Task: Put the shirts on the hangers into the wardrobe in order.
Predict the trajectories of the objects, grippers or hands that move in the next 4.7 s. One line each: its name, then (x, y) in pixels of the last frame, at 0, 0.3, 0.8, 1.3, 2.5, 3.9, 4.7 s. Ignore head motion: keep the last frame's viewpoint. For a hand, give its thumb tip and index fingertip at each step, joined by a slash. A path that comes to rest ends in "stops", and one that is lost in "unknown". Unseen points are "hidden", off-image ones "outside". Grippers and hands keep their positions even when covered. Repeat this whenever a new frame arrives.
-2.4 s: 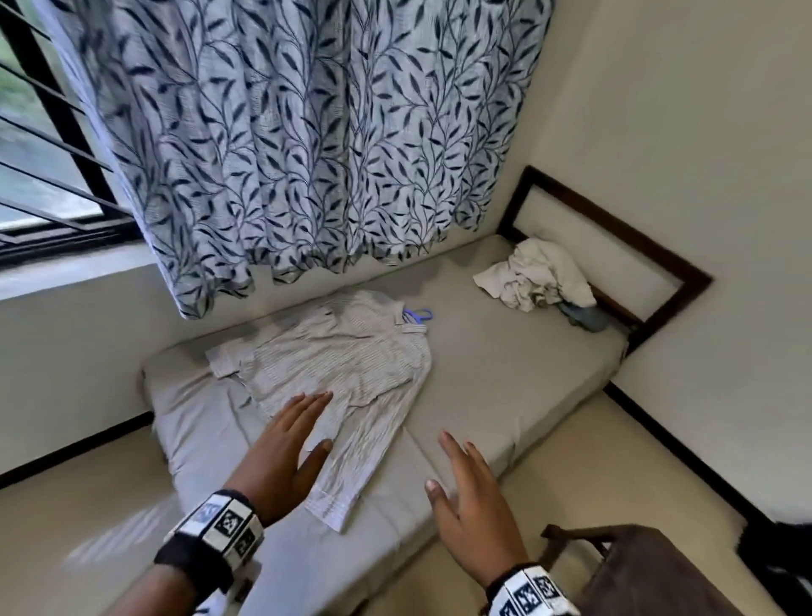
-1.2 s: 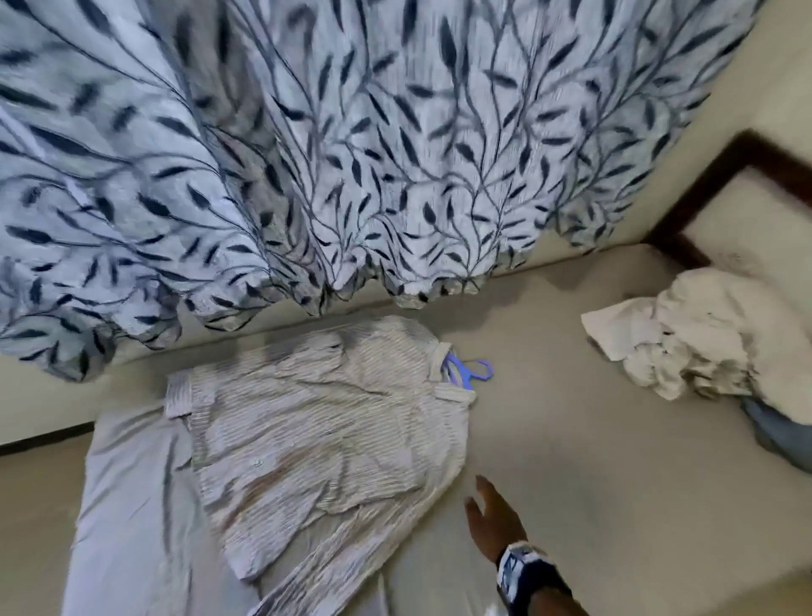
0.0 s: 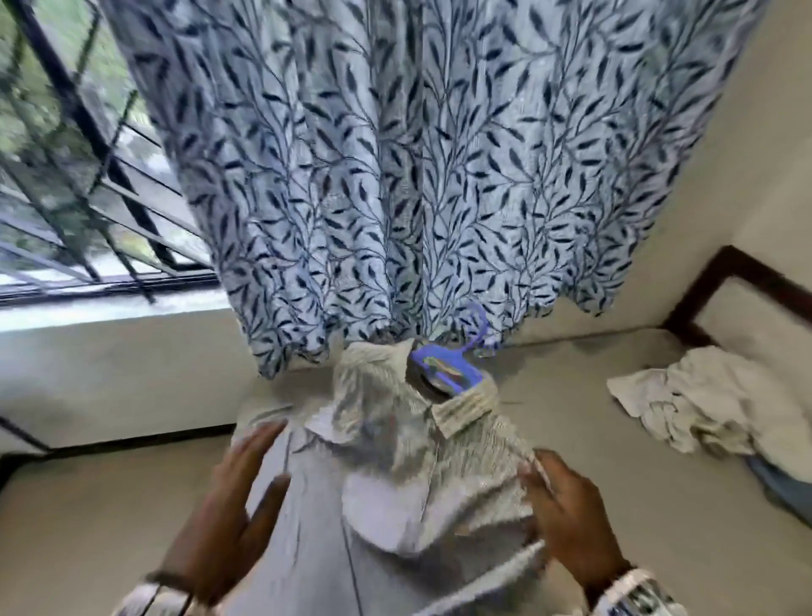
white pinstriped shirt on a blue hanger: (440, 482) (484, 528) (587, 492) (643, 615) (440, 455) (444, 480) (445, 483)

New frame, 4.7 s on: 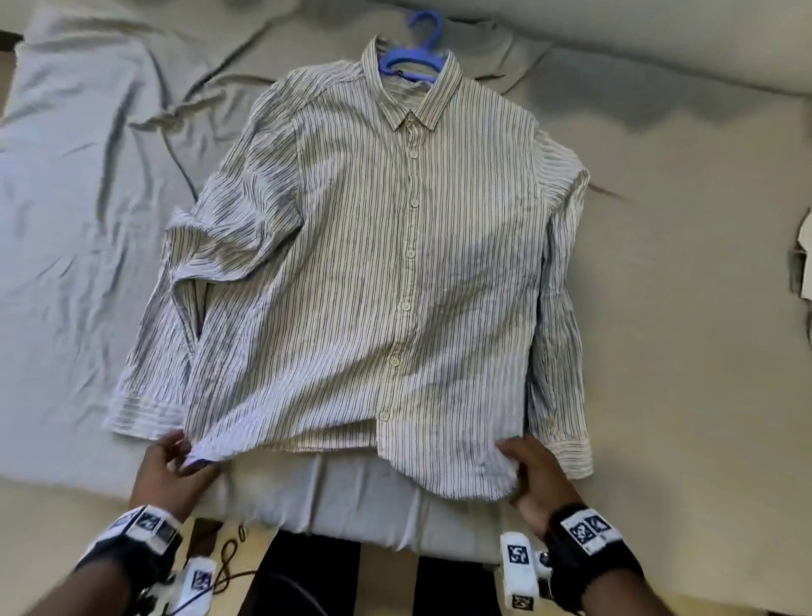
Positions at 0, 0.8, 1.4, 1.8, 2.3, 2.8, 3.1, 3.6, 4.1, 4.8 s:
white pinstriped shirt on a blue hanger: (396, 279) (396, 270) (397, 269) (398, 294) (400, 310) (402, 313) (404, 325) (402, 314) (384, 303) (380, 302)
left hand: (218, 470)/(189, 444) (189, 455)/(188, 460) (171, 465)/(167, 459) (166, 518)/(176, 509) (229, 527)/(216, 527) (367, 437)/(380, 395) (291, 410)/(301, 377) (155, 210)/(151, 216) (194, 308)/(186, 277) (187, 476)/(187, 483)
right hand: (488, 444)/(488, 445) (436, 465)/(482, 415) (511, 460)/(516, 450) (547, 529)/(548, 501) (561, 547)/(558, 524) (437, 426)/(450, 382) (492, 389)/(496, 364) (617, 276)/(638, 277) (567, 308)/(579, 317) (532, 502)/(527, 498)

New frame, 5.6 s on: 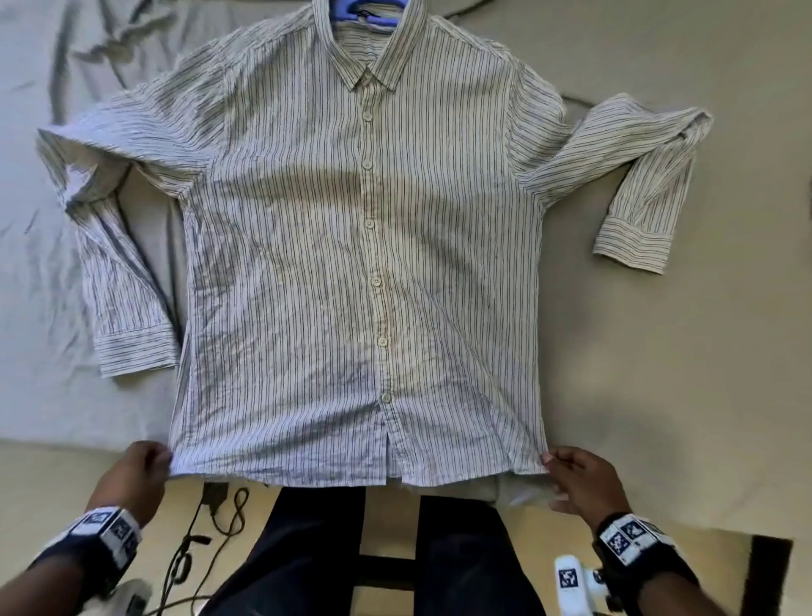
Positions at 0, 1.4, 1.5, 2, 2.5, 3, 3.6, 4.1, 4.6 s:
white pinstriped shirt on a blue hanger: (370, 260) (373, 283) (375, 281) (377, 286) (378, 282) (381, 269) (388, 256) (381, 254) (351, 248)
left hand: (166, 462)/(162, 464) (385, 479)/(352, 510) (377, 442)/(349, 457) (253, 398)/(215, 362) (375, 240)/(374, 194) (399, 186)/(412, 134) (74, 178)/(9, 164) (110, 267)/(92, 282) outside
right hand: (543, 459)/(546, 457) (554, 475)/(562, 446) (516, 447)/(536, 403) (503, 377)/(531, 346) (433, 255)/(449, 211) (381, 182)/(390, 130) (470, 130)/(497, 104) (422, 175)/(436, 142) (392, 248)/(399, 222)

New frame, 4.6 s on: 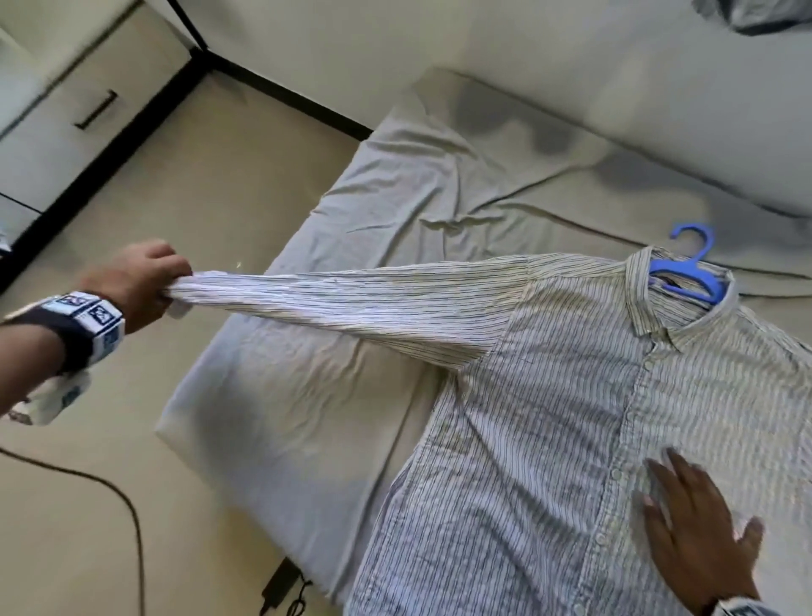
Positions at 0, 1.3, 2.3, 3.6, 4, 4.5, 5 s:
white pinstriped shirt on a blue hanger: (609, 483) (561, 451) (618, 493) (769, 565) (801, 561) (768, 538) (753, 536)
left hand: (161, 298)/(182, 283) (261, 325)/(248, 295) (504, 447)/(505, 404) outside (785, 560)/outside outside outside
right hand: (642, 496)/(646, 462) (390, 344)/(392, 307) (541, 471)/(558, 435) outside outside outside outside

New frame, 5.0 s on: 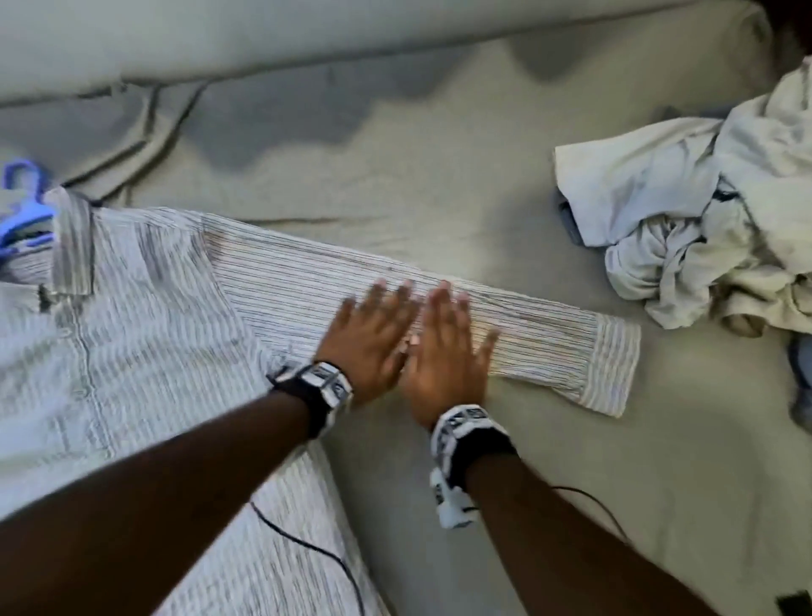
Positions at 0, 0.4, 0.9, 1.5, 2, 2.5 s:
white pinstriped shirt on a blue hanger: (108, 445) (111, 472) (112, 473) outside hidden hidden
left hand: (398, 352)/(407, 306) (240, 287)/(214, 242) (59, 466)/(56, 410) outside unknown
right hand: (422, 347)/(439, 295) (565, 361)/(600, 340) (142, 246)/(150, 197) outside unknown

